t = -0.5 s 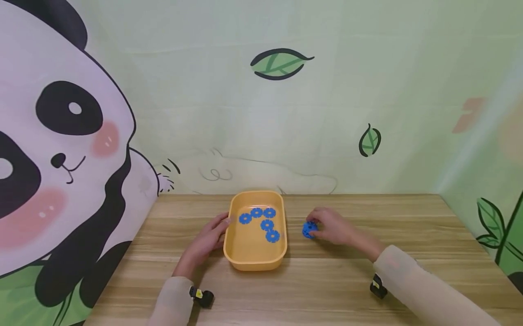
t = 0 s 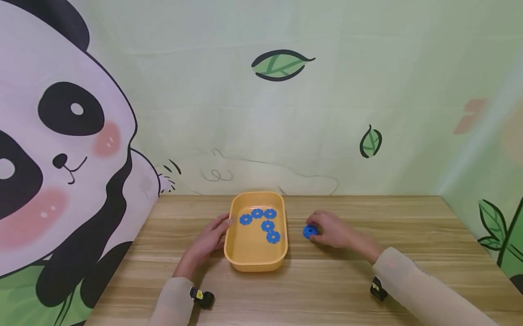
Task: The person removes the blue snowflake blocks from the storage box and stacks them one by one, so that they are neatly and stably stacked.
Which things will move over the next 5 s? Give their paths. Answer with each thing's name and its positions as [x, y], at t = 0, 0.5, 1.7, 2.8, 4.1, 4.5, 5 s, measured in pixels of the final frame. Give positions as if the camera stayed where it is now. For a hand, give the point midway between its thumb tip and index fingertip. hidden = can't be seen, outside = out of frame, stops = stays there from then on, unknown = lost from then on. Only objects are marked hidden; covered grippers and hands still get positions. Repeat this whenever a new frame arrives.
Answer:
right hand: [301, 226] [301, 227] [265, 231] [268, 234] [266, 235] [266, 235] [262, 224]

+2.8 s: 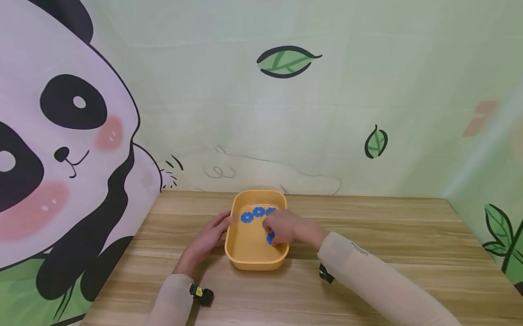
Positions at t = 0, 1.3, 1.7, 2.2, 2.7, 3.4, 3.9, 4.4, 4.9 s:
blue snowflake block: [272, 238] [271, 238] [271, 238] [269, 228] [294, 214] [311, 228] stops
right hand: [269, 233] [267, 234] [267, 233] [264, 223] [287, 211] [304, 223] [303, 225] [303, 227] [300, 219]

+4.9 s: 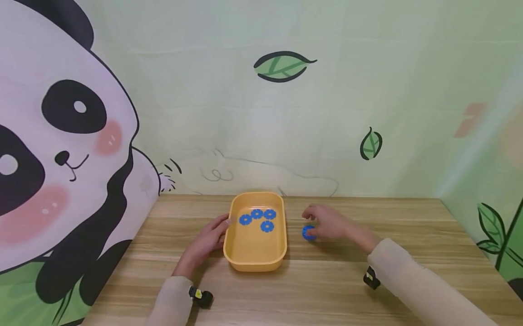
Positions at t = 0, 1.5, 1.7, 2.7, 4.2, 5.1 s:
blue snowflake block: [267, 226] [267, 226] [267, 226] [267, 227] [268, 228] [269, 216]
right hand: [298, 220] [263, 223] [265, 223] [264, 223] [265, 223] [264, 213]

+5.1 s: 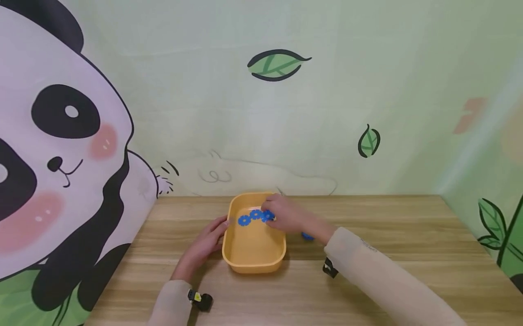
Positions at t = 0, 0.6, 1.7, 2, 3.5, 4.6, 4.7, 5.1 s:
blue snowflake block: [267, 216] [301, 218] [309, 230] stops
right hand: [262, 213] [293, 215] [300, 226] [299, 226] [288, 214] [241, 215] [241, 215] [242, 220]

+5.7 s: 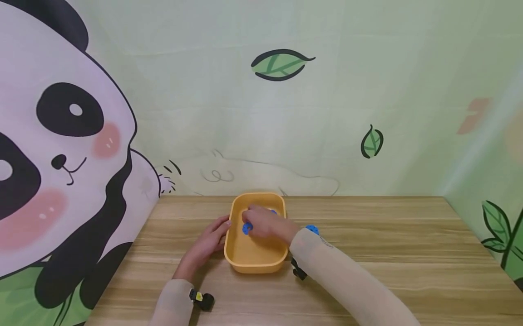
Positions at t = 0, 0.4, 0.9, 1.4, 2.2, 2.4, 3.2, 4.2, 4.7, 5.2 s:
blue snowflake block: [248, 228] [248, 229] [253, 227] [282, 219] [311, 228] [311, 230] stops
right hand: [246, 223] [246, 225] [251, 224] [276, 216] [304, 223] [304, 225] [302, 226] [273, 213] [254, 207] [253, 208]

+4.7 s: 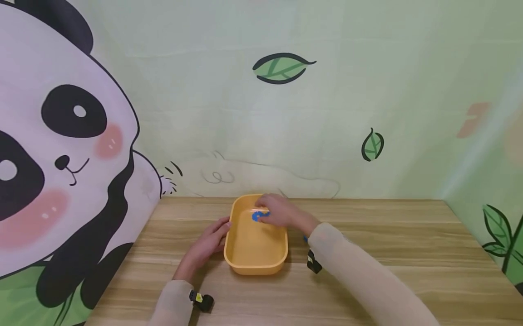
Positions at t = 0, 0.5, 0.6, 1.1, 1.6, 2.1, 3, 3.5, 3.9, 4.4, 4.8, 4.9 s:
blue snowflake block: [257, 216] [257, 216] [257, 216] [258, 219] [258, 219] [260, 218] [260, 210] [287, 207] [309, 222] [311, 232] stops
right hand: [254, 209] [253, 210] [253, 211] [257, 215] [257, 214] [259, 215] [257, 207] [282, 204] [301, 218] [302, 226] stops

